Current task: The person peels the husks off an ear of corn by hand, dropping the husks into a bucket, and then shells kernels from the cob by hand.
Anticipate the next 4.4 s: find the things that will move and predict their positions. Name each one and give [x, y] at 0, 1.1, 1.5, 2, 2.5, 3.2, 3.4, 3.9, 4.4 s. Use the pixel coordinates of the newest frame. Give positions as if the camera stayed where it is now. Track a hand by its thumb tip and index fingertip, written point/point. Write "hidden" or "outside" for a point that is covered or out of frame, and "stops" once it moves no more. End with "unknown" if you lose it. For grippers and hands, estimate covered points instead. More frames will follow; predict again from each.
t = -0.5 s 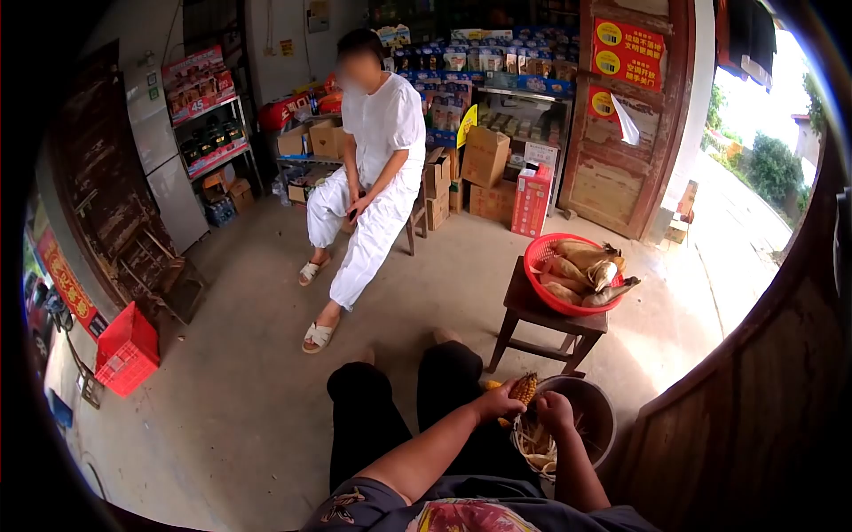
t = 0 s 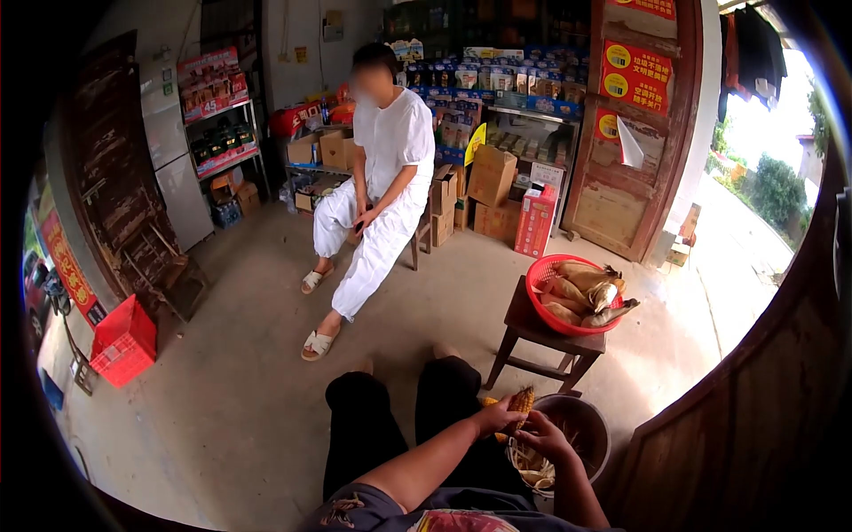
husked yellow ear of corn: [520, 406] [541, 431] [566, 412] [546, 426] [558, 418] [572, 413] [544, 420] [525, 417] hidden
left hand: [527, 414]/[524, 396] [535, 417]/[531, 424] [532, 423]/[530, 412] [541, 410]/[536, 419] [535, 407]/[532, 415] [538, 412]/[528, 403] [546, 422]/[541, 422] [535, 413]/[529, 413] [531, 430]/[527, 424]
right hand: [518, 434]/[522, 414] [534, 444]/[547, 432] [558, 422]/[564, 415] [535, 437]/[547, 425] [553, 429]/[555, 421] [563, 422]/[568, 419] [537, 434]/[558, 423] [600, 376]/[600, 346] [496, 455]/[449, 440]

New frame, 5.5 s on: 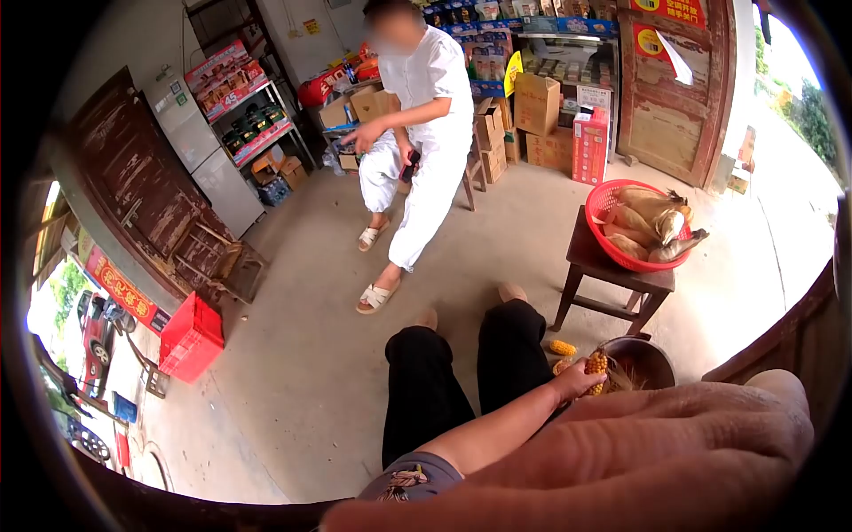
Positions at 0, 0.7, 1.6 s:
right hand: [503, 480]/[450, 479] [624, 376]/[618, 382] [620, 375]/[623, 380]

